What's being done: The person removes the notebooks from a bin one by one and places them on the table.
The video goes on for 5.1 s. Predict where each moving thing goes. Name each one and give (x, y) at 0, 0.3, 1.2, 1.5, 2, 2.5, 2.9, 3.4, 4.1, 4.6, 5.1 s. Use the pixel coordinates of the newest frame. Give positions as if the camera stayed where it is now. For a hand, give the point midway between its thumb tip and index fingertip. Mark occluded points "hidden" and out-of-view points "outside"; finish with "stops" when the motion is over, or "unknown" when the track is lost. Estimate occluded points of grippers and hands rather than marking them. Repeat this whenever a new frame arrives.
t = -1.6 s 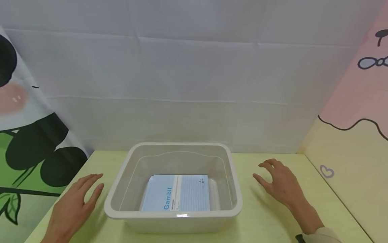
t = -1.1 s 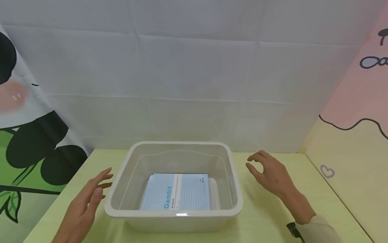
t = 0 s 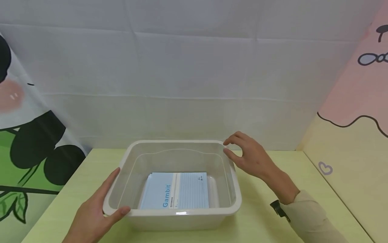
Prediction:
right hand: (218, 148) (207, 149) (177, 148) (168, 151) (156, 153) (142, 161) (139, 175) (140, 207) (143, 207) (148, 204) (141, 203)

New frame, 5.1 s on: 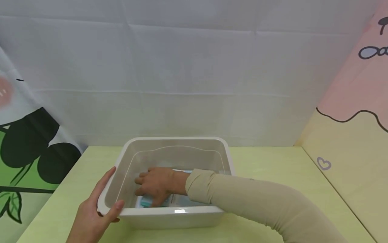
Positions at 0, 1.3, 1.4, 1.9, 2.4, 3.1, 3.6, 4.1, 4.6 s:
light blue Gambit notebook: (176, 188) (174, 171) (174, 168) (181, 154) (195, 143) (209, 145) (220, 153) (235, 155) (256, 162)
right hand: (139, 202) (137, 155) (140, 150) (152, 126) (169, 114) (191, 115) (196, 121) (211, 120) (235, 127)

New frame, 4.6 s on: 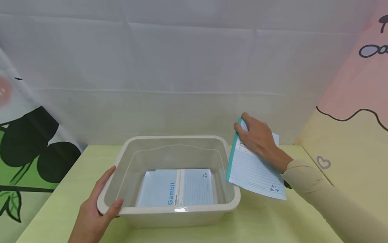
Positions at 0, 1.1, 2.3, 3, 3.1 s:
light blue Gambit notebook: (256, 161) (293, 180) (296, 183) stops
right hand: (235, 126) (261, 154) (263, 154) (246, 142) (242, 140)

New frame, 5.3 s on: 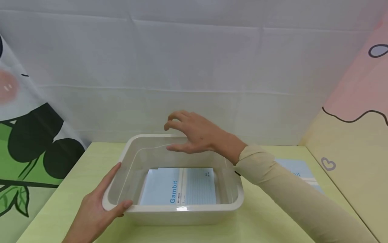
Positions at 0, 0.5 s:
right hand: (162, 139) (145, 144)

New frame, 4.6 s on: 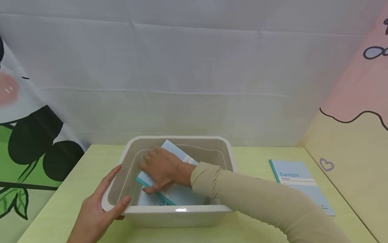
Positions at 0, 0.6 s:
light blue Gambit notebook: (178, 177) (179, 163)
right hand: (140, 178) (148, 141)

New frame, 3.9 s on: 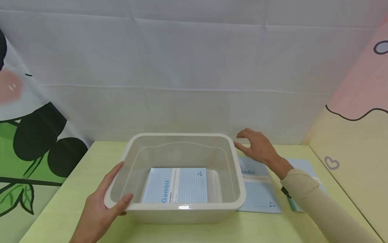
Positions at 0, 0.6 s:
right hand: (230, 141) (216, 125)

